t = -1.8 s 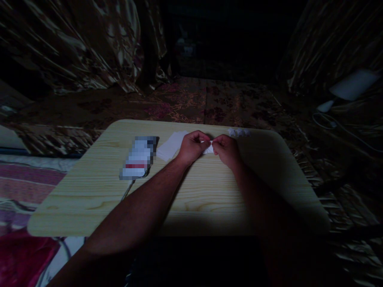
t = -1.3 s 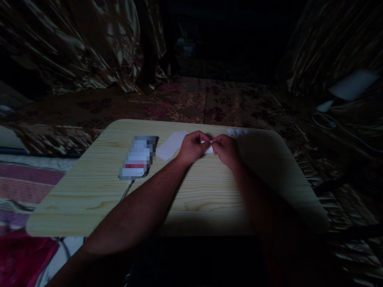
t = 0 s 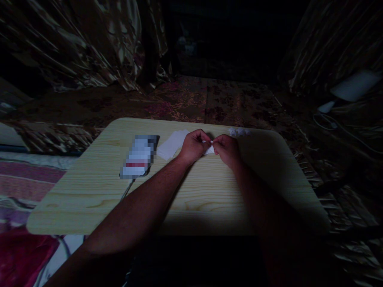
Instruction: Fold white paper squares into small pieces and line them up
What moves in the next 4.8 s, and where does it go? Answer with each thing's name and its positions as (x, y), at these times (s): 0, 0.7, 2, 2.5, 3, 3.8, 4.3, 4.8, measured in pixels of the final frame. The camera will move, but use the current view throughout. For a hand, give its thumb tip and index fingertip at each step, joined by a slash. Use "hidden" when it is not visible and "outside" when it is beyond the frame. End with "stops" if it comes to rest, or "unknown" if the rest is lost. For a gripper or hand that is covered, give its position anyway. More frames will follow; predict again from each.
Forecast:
folded white paper piece: (210, 148) (210, 144) (208, 143) (207, 141) (208, 140) stops

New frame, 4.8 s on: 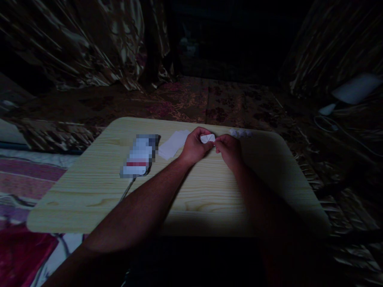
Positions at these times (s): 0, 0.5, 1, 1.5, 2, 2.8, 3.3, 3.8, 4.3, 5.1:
folded white paper piece: (208, 139) (208, 139) (210, 139) (211, 138) (211, 138) (211, 139) (212, 140) (212, 142) (217, 140) (213, 145)
left hand: (215, 144)/(209, 135) (215, 145)/(210, 137) (215, 145)/(209, 135) (216, 145)/(209, 134) (218, 148)/(210, 136) (219, 150)/(211, 138) (218, 151)/(212, 139) (216, 153)/(213, 141) (213, 146)/(209, 136) (213, 142)/(210, 141)

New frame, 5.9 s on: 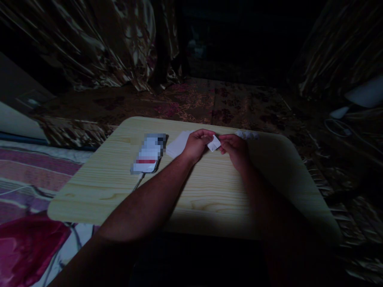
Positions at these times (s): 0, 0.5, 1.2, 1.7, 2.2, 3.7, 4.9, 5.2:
folded white paper piece: (214, 143) (214, 146) (218, 149) (219, 150) (219, 150) (219, 149) (221, 145) (220, 145)
left hand: (215, 137)/(213, 134) (216, 141)/(215, 137) (219, 147)/(219, 141) (221, 147)/(219, 142) (222, 147)/(219, 142) (221, 142)/(217, 142) stops
right hand: (221, 141)/(219, 138) (218, 148)/(217, 146) (219, 143)/(222, 145) (220, 143)/(222, 144) (220, 143)/(223, 142) (219, 145)/(220, 146) stops

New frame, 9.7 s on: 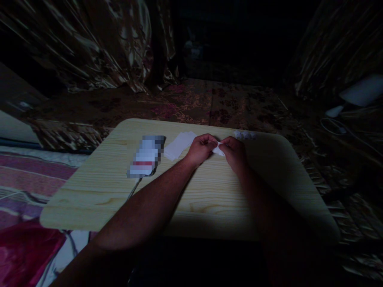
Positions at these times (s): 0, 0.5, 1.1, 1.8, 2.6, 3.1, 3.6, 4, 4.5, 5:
folded white paper piece: (219, 149) (220, 151) (219, 147) (219, 146) (215, 147) (216, 141) (216, 143) (216, 143) stops
left hand: (219, 144)/(217, 145) (220, 145)/(218, 146) (218, 142)/(215, 143) (218, 142)/(215, 143) (216, 139)/(214, 138) (221, 143)/(213, 145) unknown

